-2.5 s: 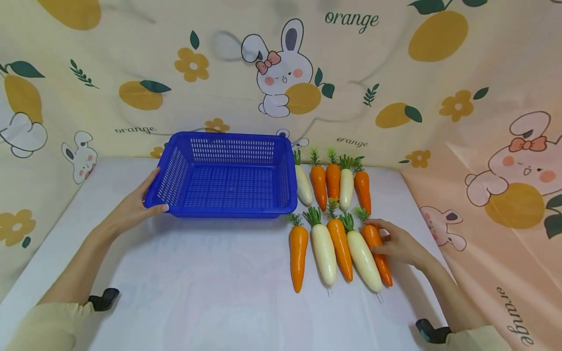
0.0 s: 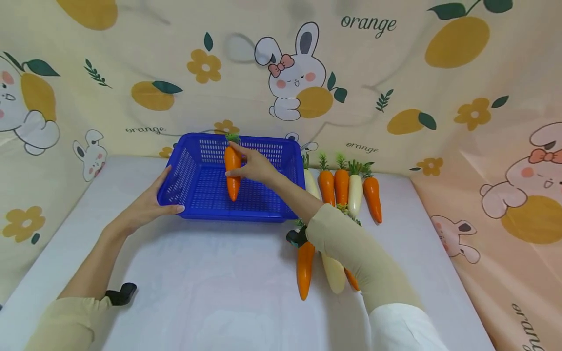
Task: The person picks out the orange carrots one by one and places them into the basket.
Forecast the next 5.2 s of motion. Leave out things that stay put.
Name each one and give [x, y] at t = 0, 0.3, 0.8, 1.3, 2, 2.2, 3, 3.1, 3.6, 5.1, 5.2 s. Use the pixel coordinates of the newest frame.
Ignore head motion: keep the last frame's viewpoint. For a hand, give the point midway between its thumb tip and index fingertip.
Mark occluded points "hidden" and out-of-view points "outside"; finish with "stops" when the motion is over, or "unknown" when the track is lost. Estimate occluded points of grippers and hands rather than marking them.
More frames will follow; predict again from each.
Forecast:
orange carrot: [233, 172] [214, 178] [200, 185] [196, 187] [202, 189] stops
right hand: [234, 158] [215, 164] [201, 174] [206, 172] [252, 156] [266, 155] [336, 164] [343, 165] [369, 173] [375, 184] [376, 183]

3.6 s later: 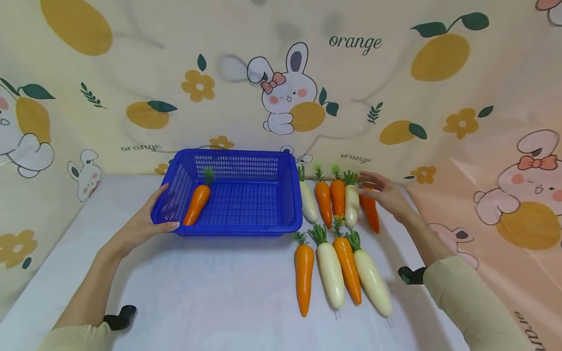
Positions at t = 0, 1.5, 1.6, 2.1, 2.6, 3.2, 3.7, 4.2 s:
orange carrot: [370, 210] [368, 206] [368, 205] [358, 196] [325, 182] [281, 178] [248, 189] [226, 194]
right hand: [364, 182] [371, 193] [371, 192] [362, 181] [329, 167] [282, 164] [248, 177] [226, 184]

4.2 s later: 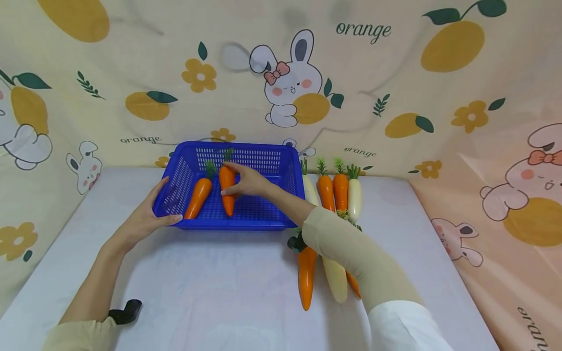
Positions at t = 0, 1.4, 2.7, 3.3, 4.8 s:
orange carrot: [227, 188] [214, 198] stops
orange carrot: [354, 284] [354, 284] [354, 284] [354, 284] [360, 267]
right hand: [228, 178] [220, 186] [300, 200] [343, 222] [348, 241]

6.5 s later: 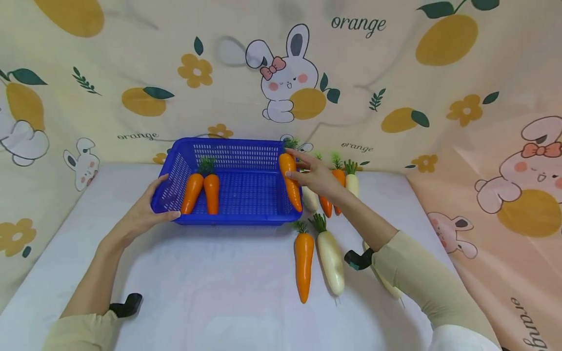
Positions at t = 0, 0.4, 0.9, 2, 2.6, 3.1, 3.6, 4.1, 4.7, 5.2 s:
orange carrot: [290, 179] [269, 178] [246, 178] [225, 192] stops
small white radish: [352, 186] [352, 186] [352, 186] [352, 186] [352, 186] [352, 186] [352, 186] [352, 186] [360, 187] [364, 191]
right hand: [291, 161] [270, 163] [247, 165] [228, 182] [248, 165] [285, 156] [324, 163] [340, 174] stops

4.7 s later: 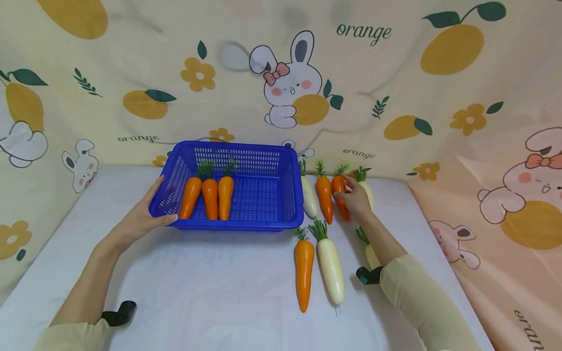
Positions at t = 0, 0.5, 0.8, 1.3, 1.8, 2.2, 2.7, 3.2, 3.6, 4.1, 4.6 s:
orange carrot: [341, 197] [340, 196] [340, 192] [331, 178] [299, 173] [271, 178] [248, 186] [241, 195] stops
right hand: [344, 184] [342, 183] [343, 179] [335, 163] [301, 158] [272, 165] [248, 175] [243, 184] [245, 183] [264, 165] [303, 160]

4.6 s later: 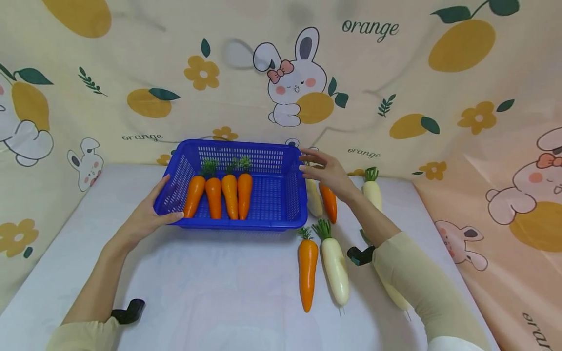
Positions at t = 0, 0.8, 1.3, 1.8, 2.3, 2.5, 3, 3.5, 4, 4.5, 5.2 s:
orange carrot: [329, 201] [329, 201] [327, 198] [331, 194] [332, 186] [328, 182] [307, 174] [270, 178] [258, 188] [260, 193] [260, 195]
right hand: [307, 159] [335, 177] [327, 185] [333, 182] [335, 173] [331, 168] [309, 158] [273, 163] [261, 175] [265, 175] [289, 188]

